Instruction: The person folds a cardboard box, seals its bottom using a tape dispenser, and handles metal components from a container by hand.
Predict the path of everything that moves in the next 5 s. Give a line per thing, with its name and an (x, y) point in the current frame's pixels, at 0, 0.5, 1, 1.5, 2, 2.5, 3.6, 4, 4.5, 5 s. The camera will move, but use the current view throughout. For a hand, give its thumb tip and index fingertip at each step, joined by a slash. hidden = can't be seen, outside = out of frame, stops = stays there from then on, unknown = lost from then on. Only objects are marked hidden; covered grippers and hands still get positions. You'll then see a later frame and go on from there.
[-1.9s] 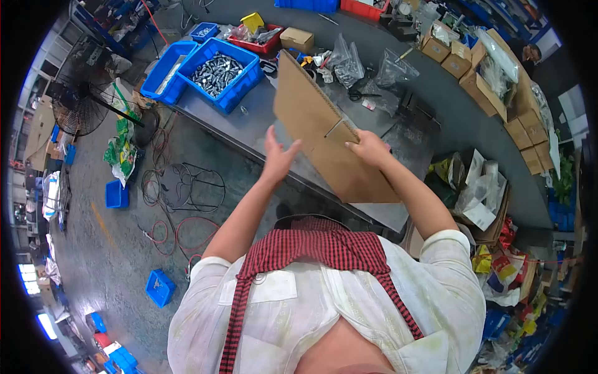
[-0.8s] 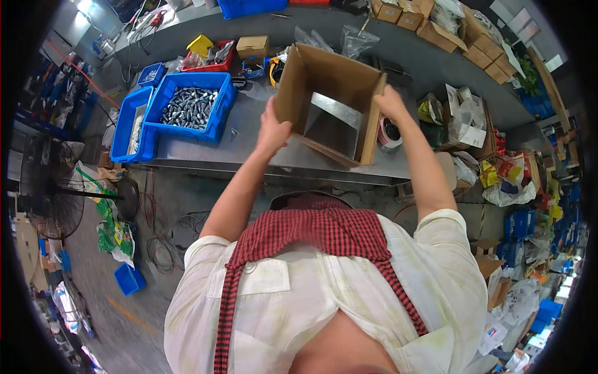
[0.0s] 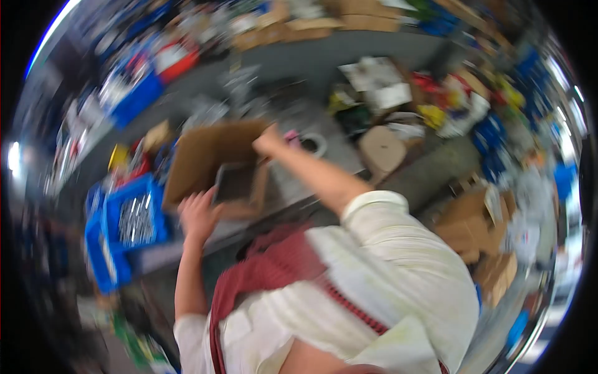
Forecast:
brown cardboard box: (220, 168) (222, 171) (215, 171) (219, 165) (228, 164) (233, 165) (227, 165) stops
left hand: (222, 206)/(214, 187) (217, 192)/(208, 192) (223, 167)/(211, 170) (227, 176)/(219, 169) (228, 169)/(221, 152) (228, 167)/(221, 152) (235, 164)/(231, 147) (228, 157)/(229, 144) (230, 162)/(232, 147) (231, 163)/(232, 147)
right hand: (258, 144)/(264, 132) (233, 123)/(225, 104) (222, 135)/(225, 135) (232, 169)/(232, 165) (321, 254)/(324, 247) (306, 314)/(306, 314) (307, 324)/(310, 322) (302, 331)/(305, 333) (294, 313)/(294, 313) (268, 298)/(273, 291)

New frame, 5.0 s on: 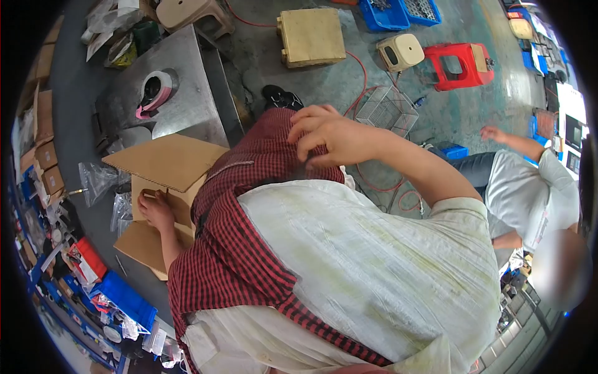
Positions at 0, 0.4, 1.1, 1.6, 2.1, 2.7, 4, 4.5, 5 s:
brown cardboard box: (170, 196) (169, 199) (140, 163) stops
left hand: (157, 192)/(141, 192) (158, 192)/(141, 192) (220, 235)/(227, 225) (233, 202)/(226, 192) (231, 182)/(226, 176) (274, 288)/(274, 282) (234, 302)/(230, 302) (90, 222)/(97, 223) (115, 220)/(116, 220)
right hand: (316, 170)/(306, 160) (288, 136)/(284, 131) (269, 145)/(264, 138) (261, 146)/(257, 139) (284, 149)/(284, 142) (195, 203)/(195, 194) (136, 211)/(140, 207) (131, 170)/(133, 171) (138, 175)/(138, 176)

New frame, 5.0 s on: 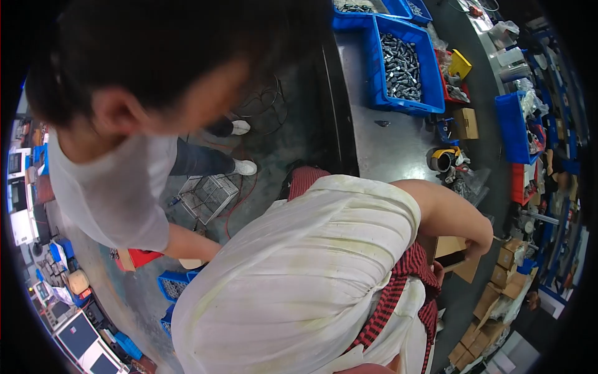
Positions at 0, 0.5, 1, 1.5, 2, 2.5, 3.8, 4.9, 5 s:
brown cardboard box: (450, 254) (443, 237) (437, 241) (435, 242) (435, 242) (435, 242) (435, 242) (421, 211) (421, 211)
left hand: (463, 258)/(466, 248) (435, 212)/(434, 200) (418, 208)/(414, 197) (321, 203)/(326, 201) (332, 210)/(336, 206) (383, 226)/(385, 215) (391, 196)/(390, 191) (410, 233)/(438, 226) (408, 237)/(435, 229)
right hand: (431, 266)/(433, 263) (433, 259)/(435, 256) (427, 257)/(433, 253) (410, 262)/(415, 259) (403, 258)/(408, 253) (400, 246)/(403, 239) (443, 265)/(448, 255) (420, 238)/(440, 242) (420, 240)/(441, 242)

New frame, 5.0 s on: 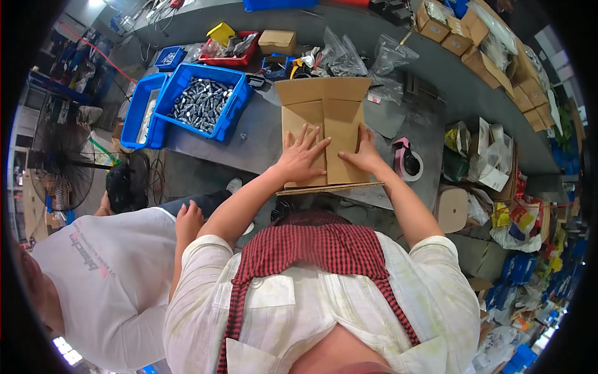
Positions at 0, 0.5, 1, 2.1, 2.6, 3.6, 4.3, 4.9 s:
left hand: (323, 174)/(328, 139) (322, 164)/(322, 134) (320, 156)/(314, 125) (303, 158)/(297, 130) (267, 193)/(284, 172) (295, 152)/(269, 130) (296, 153)/(272, 137) (295, 154)/(273, 137)
right hand: (341, 155)/(362, 124) (334, 163)/(337, 128) (328, 161)/(319, 129) (335, 165)/(331, 139) (334, 161)/(330, 138) (360, 133)/(354, 119) (323, 81)/(322, 65) (316, 94)/(313, 84)

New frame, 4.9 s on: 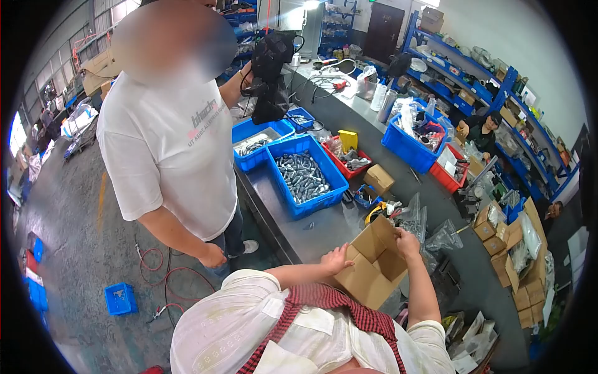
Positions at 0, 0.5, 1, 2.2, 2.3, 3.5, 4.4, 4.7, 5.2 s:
brown cardboard box: (374, 264) (371, 268) (372, 269) (375, 268) (372, 268) (374, 275) stops
left hand: (353, 264)/(346, 243) (351, 264)/(346, 241) (353, 263)/(362, 247) (357, 250)/(356, 238) (359, 248)/(357, 236) (369, 252)/(364, 239) stops
right hand: (395, 236)/(396, 229) (370, 267)/(374, 254) (378, 265)/(380, 255) (391, 257)/(388, 247) (389, 259)/(386, 250) (392, 286)/(405, 285) (393, 292)/(389, 294) (396, 291)/(392, 293) (390, 296)/(389, 295)

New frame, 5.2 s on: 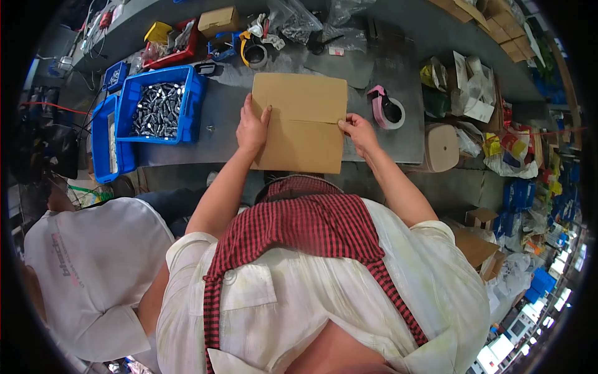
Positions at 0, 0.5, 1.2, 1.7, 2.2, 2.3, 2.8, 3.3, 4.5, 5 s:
brown cardboard box: (298, 122) (300, 124) (297, 121) (288, 127) (276, 113) (276, 114) (272, 119) (273, 118) hidden (244, 140)
pink tape dispenser: (386, 108) (386, 108) (386, 108) (386, 108) (386, 108) (386, 108) (386, 108) (386, 108) hidden (292, 126)
left hand: (270, 109)/(250, 96) (272, 109)/(251, 94) (268, 110)/(249, 96) (258, 145)/(229, 147) (263, 99)/(245, 79) (273, 100)/(257, 81) (267, 109)/(255, 87) (282, 126)/(269, 100) (301, 158)/(335, 115) (267, 104)/(264, 75)
right hand: (340, 122)/(339, 120) (339, 130)/(342, 134) (311, 130)/(306, 109) (304, 132)/(301, 111) (294, 148)/(292, 117) (297, 148)/(296, 119) (311, 119)/(328, 111) (311, 117)/(327, 106) (350, 130)/(346, 117) (292, 140)/(289, 136)

